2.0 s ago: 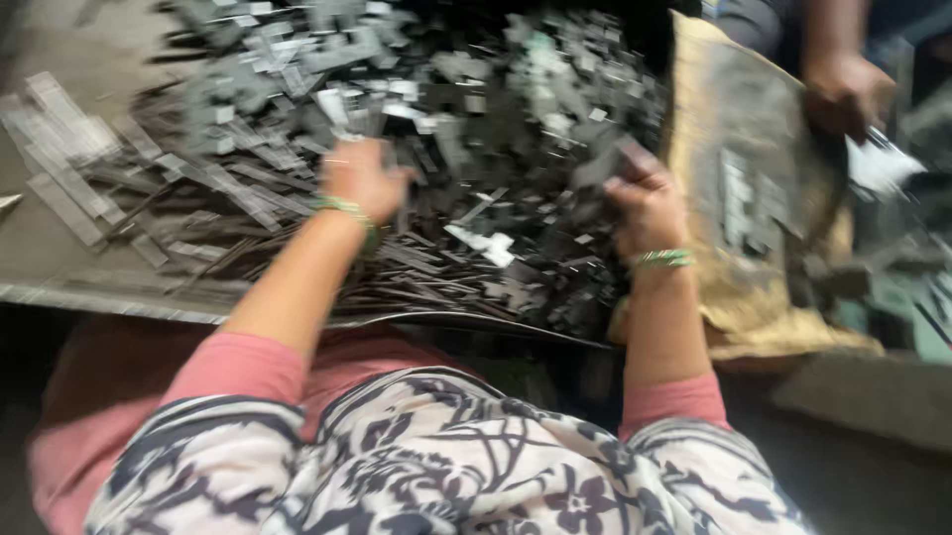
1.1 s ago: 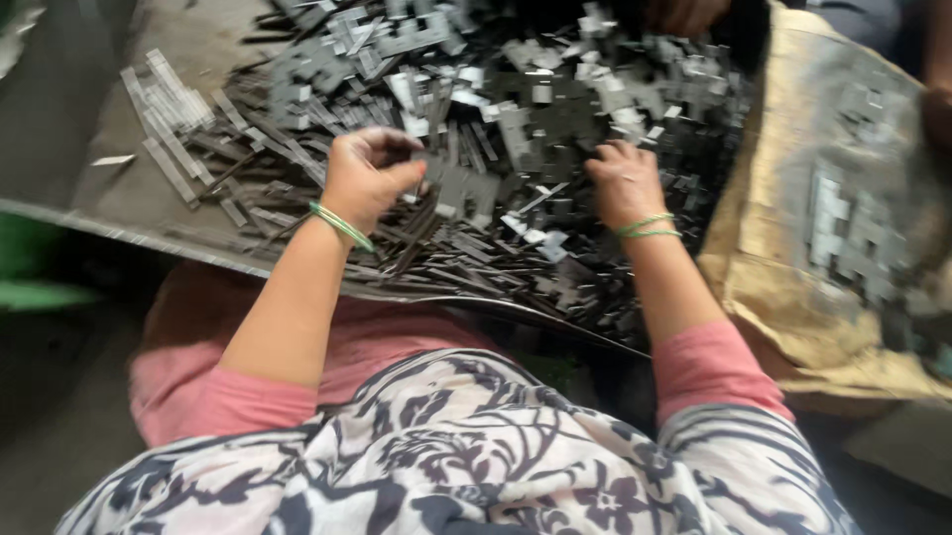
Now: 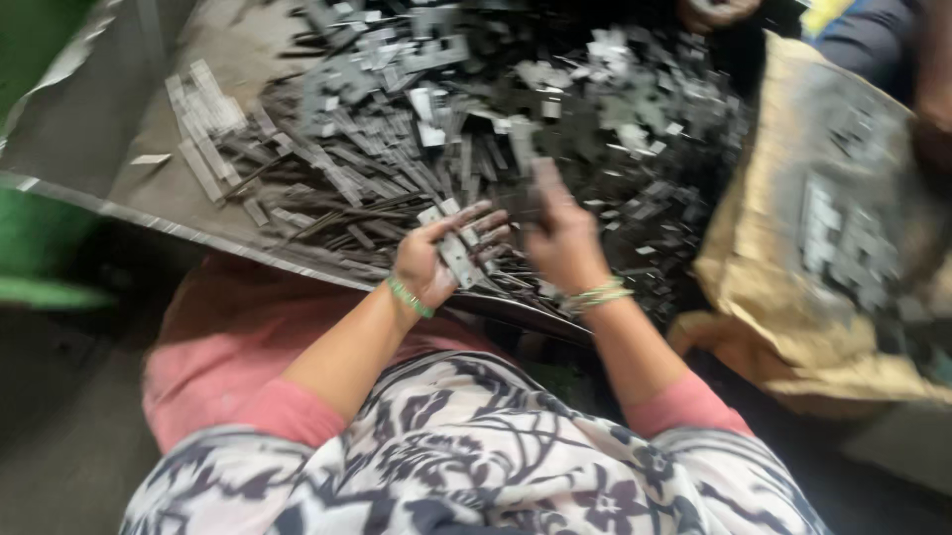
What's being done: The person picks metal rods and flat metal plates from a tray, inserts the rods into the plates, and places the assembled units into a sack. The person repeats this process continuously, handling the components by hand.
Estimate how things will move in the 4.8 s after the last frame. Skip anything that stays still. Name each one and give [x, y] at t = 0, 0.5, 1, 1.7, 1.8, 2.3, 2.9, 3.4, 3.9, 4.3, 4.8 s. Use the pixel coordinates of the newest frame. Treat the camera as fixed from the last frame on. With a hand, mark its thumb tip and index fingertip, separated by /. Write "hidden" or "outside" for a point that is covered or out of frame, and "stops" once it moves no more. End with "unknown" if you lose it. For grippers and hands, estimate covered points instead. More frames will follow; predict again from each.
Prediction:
two-pronged hooked metal rake: [64, 92] [64, 92] [64, 92] [64, 92] [64, 92] [64, 92] outside outside outside [234, 183] [333, 182]
notched metal hinge plate: [451, 247] [732, 176] [798, 190] hidden hidden hidden hidden hidden hidden hidden hidden
notched metal hinge plate: [519, 201] [736, 188] [807, 196] hidden hidden hidden hidden hidden hidden hidden hidden
left hand: [448, 209]/[483, 203] [511, 245]/[527, 233] [356, 221]/[370, 206] [273, 276]/[290, 266] [256, 288]/[276, 274] [248, 296]/[275, 274] [228, 285]/[257, 262] [230, 280]/[258, 256] [226, 290]/[262, 264] [228, 295]/[264, 269] [231, 296]/[265, 271]
right hand: [527, 237]/[529, 174] [736, 214]/[747, 174] [775, 189]/[783, 183] [327, 210]/[297, 154] [302, 222]/[267, 165] [258, 108]/[263, 95] [202, 9]/outside [203, 9]/outside [254, 117]/[237, 72] [421, 197]/[424, 165] [459, 203]/[455, 193]

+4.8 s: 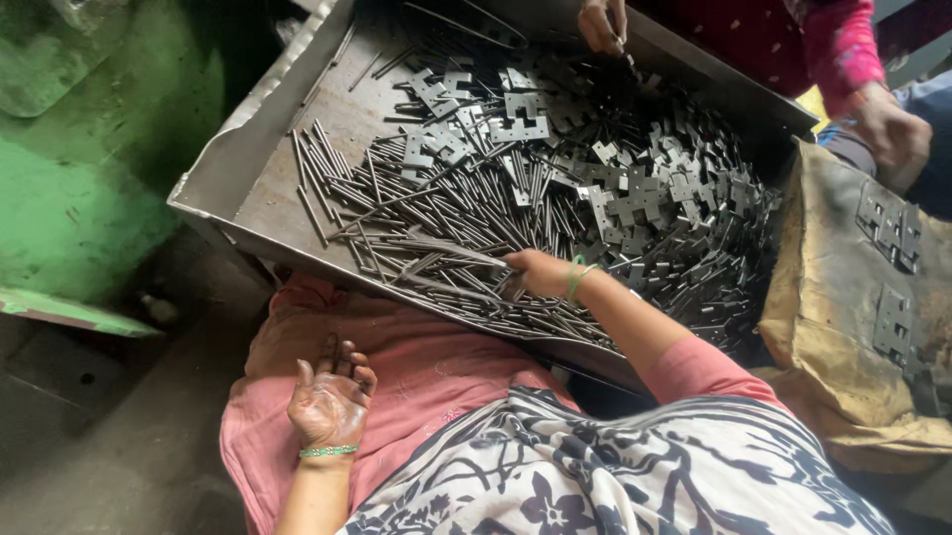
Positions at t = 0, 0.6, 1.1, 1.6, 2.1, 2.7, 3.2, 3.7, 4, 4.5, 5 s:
two-pronged hooked metal rake: [454, 260] [474, 221] [641, 191] [648, 247] [736, 317] [808, 314] [516, 167] [454, 82] [465, 103] [522, 220] [577, 175]
left hand: [298, 360]/[331, 337] [296, 364]/[328, 340] [297, 364]/[328, 341] [310, 361]/[337, 343] [306, 363]/[334, 345] [298, 360]/[328, 342] [310, 351]/[337, 332] [309, 357]/[336, 334] [304, 352]/[329, 328] [294, 364]/[320, 342] [291, 365]/[314, 348]
right hand: [510, 282]/[503, 272] [508, 282]/[495, 214] [637, 232]/[677, 192] [693, 293]/[690, 238] [788, 386]/[776, 328] [826, 377]/[871, 325] [533, 221]/[552, 177] [452, 119]/[488, 74] [490, 149]/[499, 93] [576, 263]/[557, 203] [599, 256]/[617, 196]

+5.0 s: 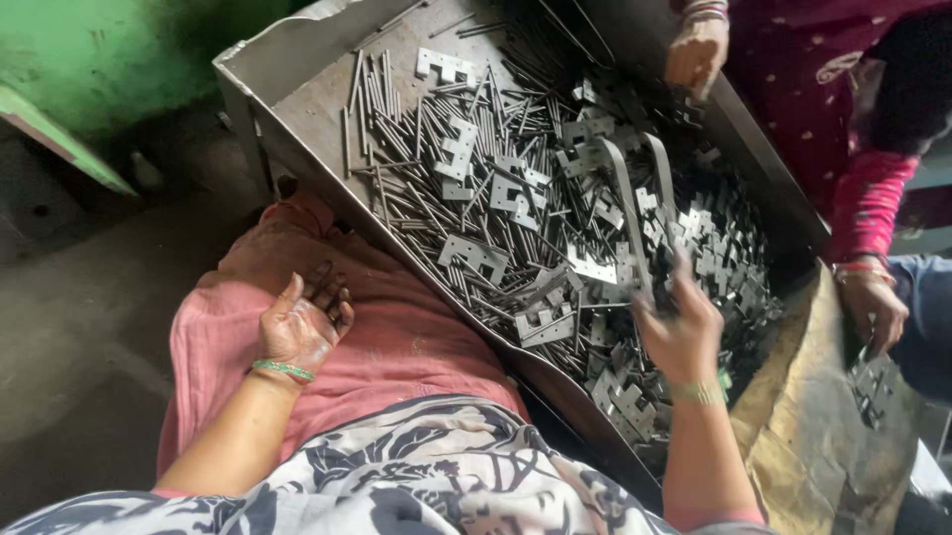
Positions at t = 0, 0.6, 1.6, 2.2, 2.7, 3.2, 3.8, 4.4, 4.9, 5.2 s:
two-pronged hooked metal rake: [646, 213] [479, 112] [581, 204] [531, 152] [628, 315] [497, 215] [576, 259] [375, 199] [396, 159] [396, 159]
left hand: [296, 277]/[325, 270] [296, 276]/[330, 264] [291, 266]/[320, 262] [282, 265]/[313, 256] [293, 246]/[324, 238] [191, 262]/[229, 244] [240, 256]/[267, 242] [221, 279]/[252, 262] [432, 217]/[438, 204] [512, 283]/[498, 258]
right hand: [631, 297]/[674, 248] [502, 175]/[515, 117] [592, 277]/[628, 227] [566, 211]/[567, 164] [637, 366]/[656, 324] [530, 264]/[529, 212] [580, 315]/[611, 277] [425, 246]/[437, 199] [627, 356]/[644, 328] [617, 363]/[610, 340]

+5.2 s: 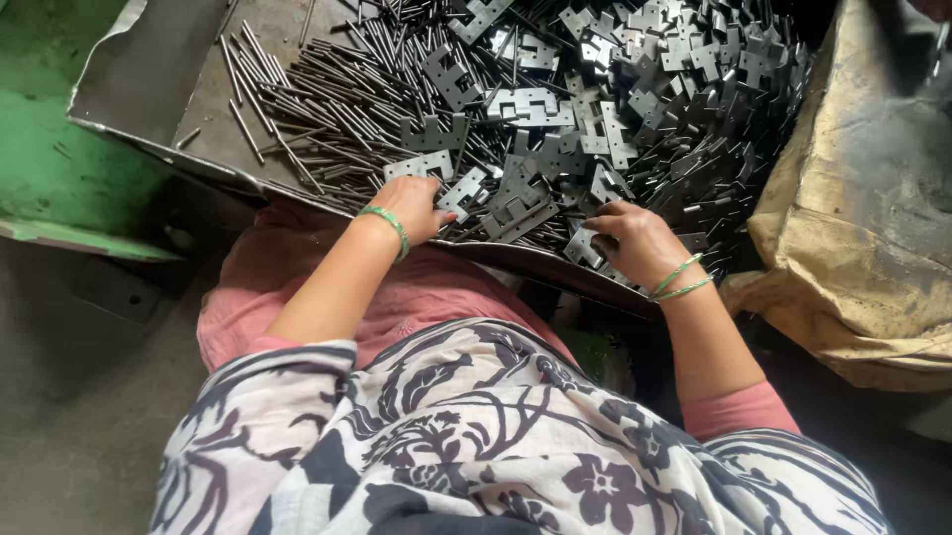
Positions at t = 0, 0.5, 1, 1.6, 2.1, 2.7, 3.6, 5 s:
notched metal hinge plate: [463, 193] [471, 191] [422, 166] [404, 197] hidden hidden [481, 213] [508, 223]
notched metal hinge plate: hidden hidden hidden hidden [591, 147] [639, 153] [513, 184] [518, 225]
left hand: [454, 213]/[432, 195] [471, 219]/[437, 194] [427, 168]/[427, 157] [417, 161]/[429, 161] [465, 224]/[438, 197] [491, 229]/[496, 227] [450, 164]/[490, 167] [497, 191]/[534, 197]
right hand: [600, 243]/[581, 223] [535, 242]/[514, 229] [521, 241]/[515, 232] [574, 199]/[533, 169] [616, 168]/[593, 131] [639, 160]/[637, 135] [534, 215]/[534, 169] [537, 245]/[520, 200]

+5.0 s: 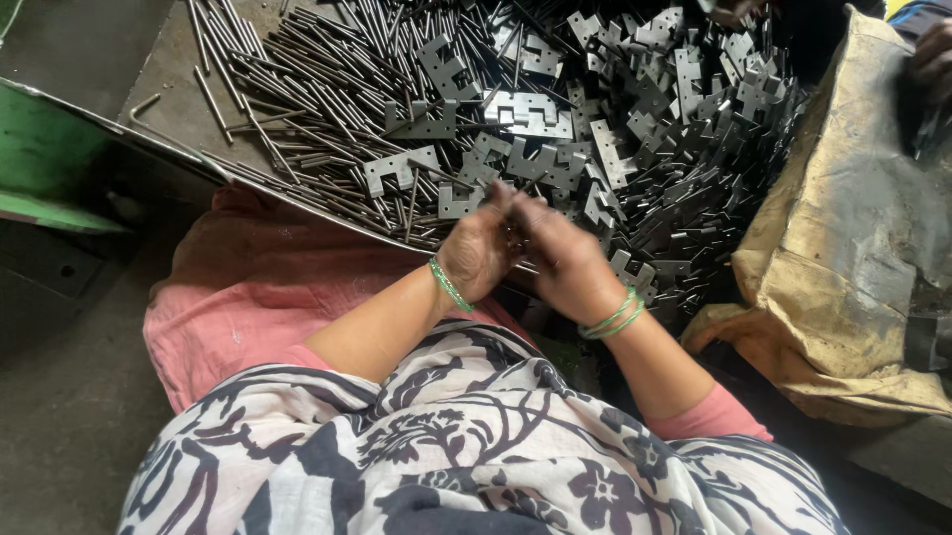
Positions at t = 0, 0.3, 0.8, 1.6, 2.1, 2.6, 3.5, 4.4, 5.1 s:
notched metal hinge plate: [507, 223] [844, 172] [865, 233] hidden hidden hidden hidden hidden hidden
notched metal hinge plate: [518, 227] [867, 175] [881, 241] hidden hidden hidden hidden hidden hidden
notched metal hinge plate: [461, 201] [461, 201] [498, 201] [438, 170] [461, 194] [536, 192] [873, 231] hidden hidden
notched metal hinge plate: hidden hidden hidden [640, 167] [567, 176] [555, 197] [894, 249] hidden hidden
notched metal hinge plate: [402, 168] [402, 168] [402, 168] [402, 168] [402, 168] [402, 168] [467, 171] [426, 195] [555, 182]
notched metal hinge plate: hidden hidden hidden hidden hidden hidden [625, 188] [640, 201] [576, 186]
left hand: [497, 188]/[532, 197] [461, 206]/[425, 178] [474, 209]/[440, 187] [437, 175]/[441, 164] [474, 168]/[496, 163] [524, 179]/[532, 181] [475, 151]/[482, 163] [432, 212]/[431, 194] [536, 204]/[522, 182]
right hand: [533, 247]/[520, 200] [817, 211]/[844, 184] [646, 216]/[656, 180] [669, 189]/[680, 166] [581, 209]/[582, 176] [565, 231]/[563, 174] [621, 196]/[640, 173] [672, 181]/[685, 165] [593, 227]/[596, 171]

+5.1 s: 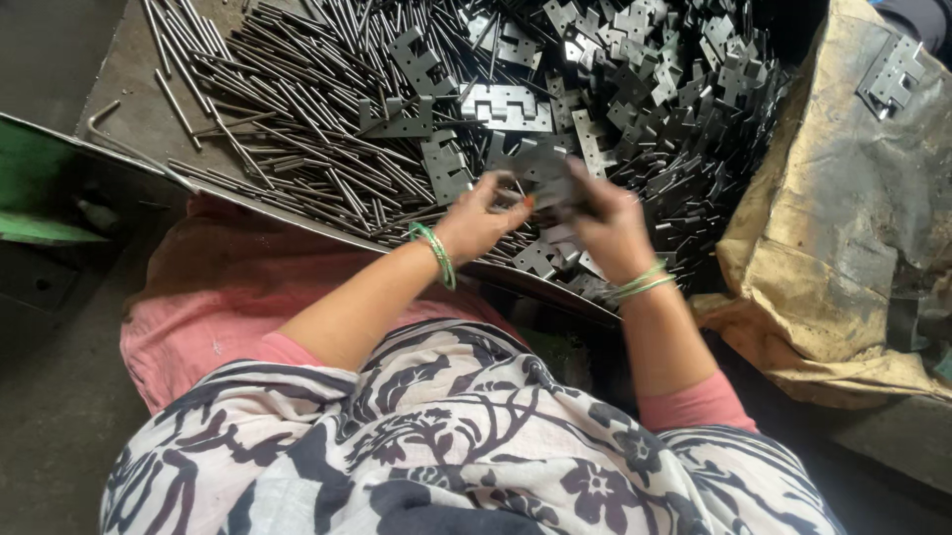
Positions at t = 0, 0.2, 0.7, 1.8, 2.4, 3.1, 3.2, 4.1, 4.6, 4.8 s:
notched metal hinge plate: [533, 175] [814, 165] [845, 233] hidden hidden hidden hidden hidden hidden hidden
notched metal hinge plate: [553, 178] [829, 168] [863, 248] hidden hidden hidden hidden hidden hidden hidden
notched metal hinge plate: [446, 163] [446, 163] [459, 186] [457, 185] [826, 146] [843, 203] [843, 203] [843, 203] hidden hidden
notched metal hinge plate: hidden hidden hidden [585, 180] [847, 149] [859, 222] [859, 222] [859, 222] hidden hidden
notched metal hinge plate: hidden hidden hidden hidden [453, 204] [449, 174] [396, 135] [483, 187] [680, 143] [870, 185]
notched metal hinge plate: hidden hidden hidden hidden hidden [582, 219] [586, 222] [574, 153] [691, 152] [880, 188]
left hand: [516, 197]/[502, 176] [456, 207]/[450, 188] [471, 224]/[460, 191] [491, 166]/[499, 156] [466, 207]/[439, 143] [462, 181]/[472, 137] [422, 136]/[439, 103] [482, 154]/[510, 155] [533, 196]/[546, 157] [478, 184]/[511, 161]
right hand: [574, 218]/[574, 163] [780, 193]/[808, 163] [637, 207]/[643, 167] [587, 210]/[591, 170] [789, 185]/[817, 152] [576, 237]/[579, 205] [578, 242]/[587, 210] [588, 193]/[607, 158] [693, 185]/[705, 160] [854, 215]/[888, 182]

